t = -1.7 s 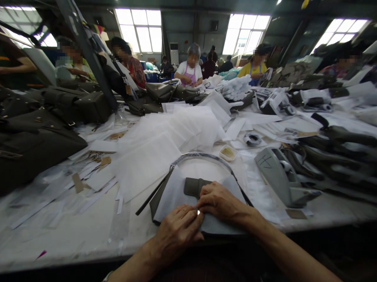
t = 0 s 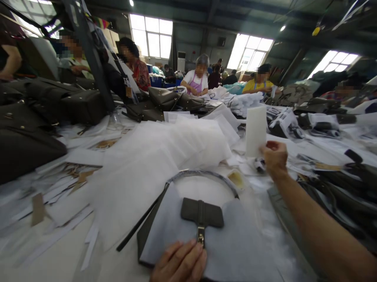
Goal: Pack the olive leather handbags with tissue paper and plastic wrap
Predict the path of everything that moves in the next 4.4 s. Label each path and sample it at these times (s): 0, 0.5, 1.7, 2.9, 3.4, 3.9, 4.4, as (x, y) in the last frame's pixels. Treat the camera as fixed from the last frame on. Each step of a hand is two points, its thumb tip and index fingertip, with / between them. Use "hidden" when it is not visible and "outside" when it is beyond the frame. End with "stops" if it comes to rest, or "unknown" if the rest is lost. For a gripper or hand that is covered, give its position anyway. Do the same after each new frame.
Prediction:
folded white foam pad: (256, 132) (196, 241) (206, 248) (205, 254) (201, 255) (202, 252) (204, 254)
left hand: (194, 266)/(206, 258) outside/(209, 266) outside/(219, 261) (204, 279)/(216, 257) (211, 280)/(217, 255) (211, 273)/(220, 258) (212, 278)/(222, 259)
right hand: (259, 145)/(266, 140) (228, 239)/(207, 230) (214, 273)/(197, 249) (225, 279)/(213, 253) outside/(221, 273) (266, 201)/(263, 205) (237, 184)/(235, 180)

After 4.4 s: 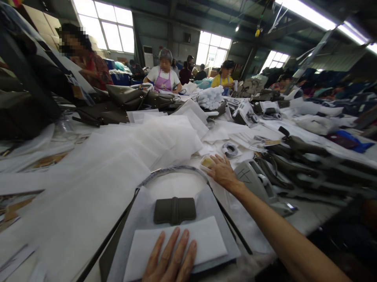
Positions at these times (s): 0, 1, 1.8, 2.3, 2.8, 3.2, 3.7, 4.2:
olive leather handbag with tissue paper: (175, 227) (175, 227) (175, 227) (175, 227) (179, 230) (178, 228) (178, 236) (175, 236)
folded white foam pad: (177, 248) (175, 249) (179, 253) (180, 247) (183, 245) (181, 242) (180, 255) (177, 253)
left hand: (185, 268)/(194, 246) (184, 267)/(199, 247) (185, 267)/(201, 248) (178, 267)/(197, 245) (182, 261)/(201, 244) (189, 265)/(199, 241) outside/(200, 257) outside/(197, 258)
right hand: (208, 172)/(207, 169) outside outside outside outside (192, 281)/(193, 278) outside outside/(193, 266)

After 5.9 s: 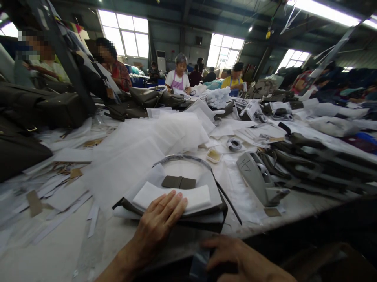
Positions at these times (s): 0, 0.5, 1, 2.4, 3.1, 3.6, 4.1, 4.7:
olive leather handbag with tissue paper: (177, 194) (179, 203) (179, 203) (173, 201) stops
folded white foam pad: (174, 199) (178, 213) (179, 213) (174, 208) (175, 205) stops
thin translucent wrap band: (201, 259) (193, 261) (208, 170) (192, 182) (192, 191) (196, 201) (192, 198) (200, 216)
left hand: (171, 213)/(187, 202) (177, 231)/(189, 220) (180, 229)/(190, 220) (179, 224)/(186, 212) (178, 220)/(186, 210) (186, 220)/(187, 211) (186, 222)/(188, 214) (186, 223)/(199, 209)
right hand: outside/(211, 274) (220, 177)/(218, 174) (196, 164)/(200, 168) (195, 174)/(202, 173) (195, 193)/(196, 190) (214, 217)/(201, 208) (208, 200)/(205, 203) (216, 261)/(206, 262)

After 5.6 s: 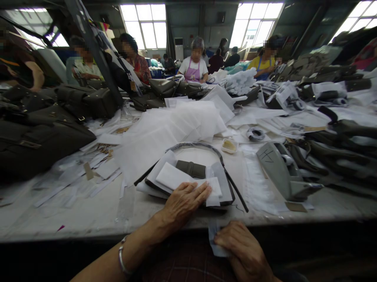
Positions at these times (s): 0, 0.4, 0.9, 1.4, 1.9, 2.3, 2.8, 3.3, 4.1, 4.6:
thin translucent wrap band: (215, 200) (216, 202) (214, 193) (212, 201) (211, 198) (212, 194) (211, 190) (212, 188) (214, 187) (216, 184)
left hand: (200, 200)/(210, 189) (201, 202)/(211, 193) (202, 209)/(213, 199) (208, 209)/(212, 202) (204, 201)/(206, 206) (203, 211)/(209, 214) (209, 220)/(213, 213) (208, 206)/(210, 202) (212, 210)/(217, 199) (210, 205)/(217, 199)
right hand: (228, 243)/(217, 247) (227, 226)/(217, 232) (223, 202)/(212, 200) (217, 226)/(206, 231) (215, 227)/(204, 229) (218, 218)/(207, 220) (215, 202)/(209, 208) (209, 184)/(211, 189) (229, 167)/(232, 170) (309, 172)/(309, 180)

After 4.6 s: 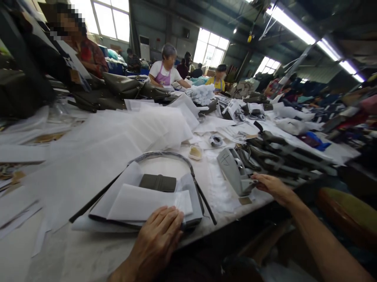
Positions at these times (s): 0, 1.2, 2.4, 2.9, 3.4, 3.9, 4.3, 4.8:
olive leather handbag with tissue paper: (154, 196) (156, 198) (155, 200) (155, 201) (157, 202) (152, 203) (166, 213) (168, 211)
folded white foam pad: (152, 204) (155, 205) (155, 206) (155, 205) (158, 206) (149, 209) (174, 214) (173, 215)
thin translucent wrap band: (184, 199) (183, 201) (182, 202) (185, 201) (184, 199) (184, 196) (197, 195) (197, 195)
left hand: (178, 226)/(186, 216) (181, 231)/(185, 217) (180, 229)/(183, 215) (181, 229)/(184, 216) (180, 230)/(181, 224) (129, 212)/(126, 190) (153, 264)/(144, 223) (137, 249)/(149, 228)
right hand: (252, 173)/(252, 178) (245, 199)/(247, 207) (178, 189)/(174, 178) (180, 180)/(181, 177) (185, 226)/(179, 220) (177, 226)/(163, 206) (162, 235)/(152, 213) (152, 239)/(145, 218)

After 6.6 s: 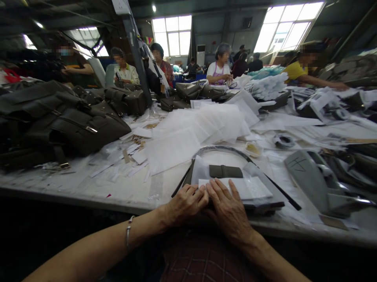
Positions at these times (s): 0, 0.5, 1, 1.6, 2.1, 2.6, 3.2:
folded white foam pad: (234, 189) (235, 185) (233, 187) (226, 187) (230, 184) stops
left hand: (204, 201)/(207, 193) (205, 194)/(212, 184) (201, 196)/(206, 194) (198, 197)/(206, 194) (198, 194)/(206, 191) (196, 194)/(207, 190) (197, 194)/(208, 190)
right hand: (208, 200)/(206, 186) (212, 195)/(209, 184) (200, 182)/(199, 171) (189, 161)/(199, 169) (225, 144)/(225, 144) (259, 151)/(260, 148) (295, 190)/(295, 195)

